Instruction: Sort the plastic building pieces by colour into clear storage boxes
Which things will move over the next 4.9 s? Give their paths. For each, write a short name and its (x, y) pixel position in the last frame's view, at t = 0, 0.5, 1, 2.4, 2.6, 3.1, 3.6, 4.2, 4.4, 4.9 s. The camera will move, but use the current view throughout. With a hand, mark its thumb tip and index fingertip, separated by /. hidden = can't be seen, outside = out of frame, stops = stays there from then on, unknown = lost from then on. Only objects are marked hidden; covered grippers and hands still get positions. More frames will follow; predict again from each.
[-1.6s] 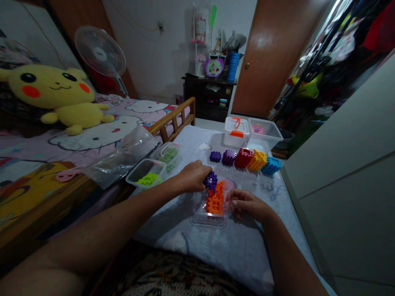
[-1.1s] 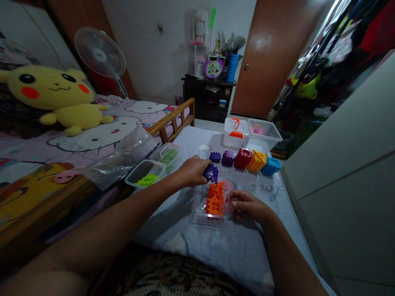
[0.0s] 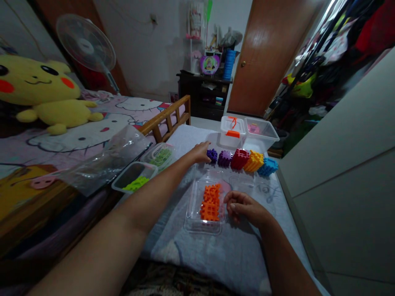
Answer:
small clear lid: (244, 187) (244, 187) (244, 187) (244, 187) (244, 187) hidden hidden (242, 193) (242, 194) (246, 204)
left hand: (209, 161)/(211, 145) (212, 197)/(216, 195) (210, 191)/(212, 192) (205, 186)/(211, 185) (197, 185)/(203, 180) (194, 186)/(194, 176) (196, 187)/(203, 181) (202, 203)/(206, 213) (202, 203)/(202, 210) (198, 192)/(204, 195)
right hand: (229, 207)/(226, 203) (230, 206)/(227, 201) (233, 205)/(230, 200) (267, 189)/(268, 189) (269, 194)/(269, 190) unknown

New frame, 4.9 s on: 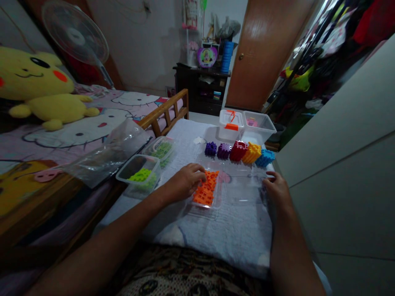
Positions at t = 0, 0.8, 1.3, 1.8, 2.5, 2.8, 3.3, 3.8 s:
small clear lid: (245, 188) (223, 195) (206, 185) (206, 184) (204, 189) (204, 190) (206, 183) (205, 184)
left hand: (199, 181)/(205, 184) (192, 168)/(195, 169) (197, 176)/(195, 168) (195, 181)/(194, 171) (195, 178)/(195, 173) (195, 178)/(194, 172) (196, 176)/(194, 172) (196, 179)/(191, 182)
right hand: (264, 181)/(265, 173) (238, 167)/(236, 162) (212, 157)/(206, 156) (209, 161)/(203, 157) (220, 171)/(223, 166) (220, 172)/(223, 165) (219, 168)/(222, 163) (219, 169)/(222, 164)

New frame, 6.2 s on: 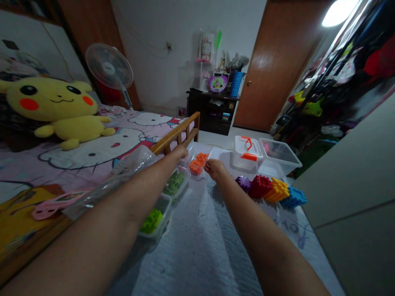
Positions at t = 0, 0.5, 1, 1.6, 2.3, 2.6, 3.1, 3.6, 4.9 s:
clear storage box with orange latches: (247, 160) (247, 160) (247, 160) (248, 158) (247, 156) (244, 152) (265, 207) (249, 263) (256, 276)
clear lid with orange handle: (248, 146) (248, 146) (248, 146) (249, 146) (248, 145) (246, 139) (266, 193) (246, 247) (248, 252)

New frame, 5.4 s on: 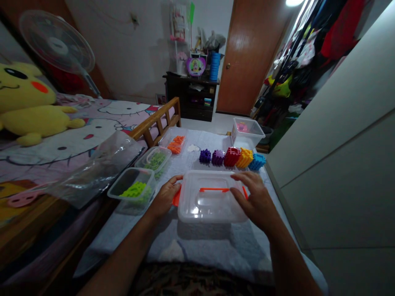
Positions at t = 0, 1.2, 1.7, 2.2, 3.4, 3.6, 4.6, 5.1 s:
dark purple building pieces (first stack): (206, 155) (206, 155) (206, 155) (206, 155) (207, 156) (207, 155) (218, 203) (221, 205)
clear lid with orange handle: (212, 196) (260, 193) (255, 192) (255, 192) (260, 192) stops
left hand: (185, 184)/(187, 179) (182, 186)/(182, 179) (182, 180)/(180, 173) (184, 178)/(183, 169) (203, 162)/(207, 154) (203, 160)/(207, 153) (212, 208)/(215, 199) (217, 211)/(219, 199)
right hand: (233, 188)/(231, 179) (273, 193)/(266, 190) (263, 194)/(255, 188) (260, 191)/(253, 183) (245, 185)/(240, 183) (247, 181)/(243, 179) stops

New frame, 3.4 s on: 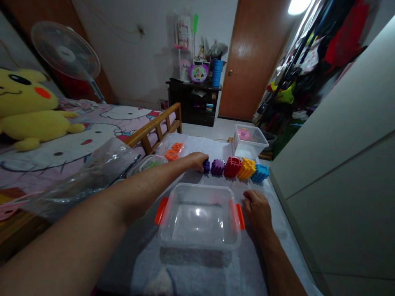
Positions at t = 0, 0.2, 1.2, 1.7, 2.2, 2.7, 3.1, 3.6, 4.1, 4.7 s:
dark purple building pieces (first stack): (206, 165) (206, 163) (217, 221) (220, 223) (220, 220) (219, 221) (219, 223) stops
left hand: (202, 171)/(206, 163) (202, 169)/(206, 162) (209, 228)/(213, 217) (215, 231)/(218, 215) (215, 225)/(214, 211) (215, 229)/(213, 215) (213, 232)/(213, 217) (210, 196)/(209, 193) (199, 175)/(205, 164) (200, 173)/(203, 164)

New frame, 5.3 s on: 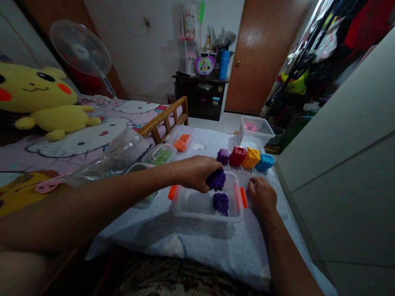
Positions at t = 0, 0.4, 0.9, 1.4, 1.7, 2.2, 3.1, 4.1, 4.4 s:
dark purple building pieces (second stack): (216, 179) (206, 207) (207, 206) (206, 207) (206, 207) (205, 208) (206, 212) stops
left hand: (208, 188)/(219, 176) (198, 213)/(204, 204) (197, 213)/(212, 198) (201, 213)/(204, 206) (202, 211)/(207, 204) (210, 202)/(215, 193) (225, 220)/(226, 197) (222, 198)/(223, 194) (222, 199)/(222, 189)

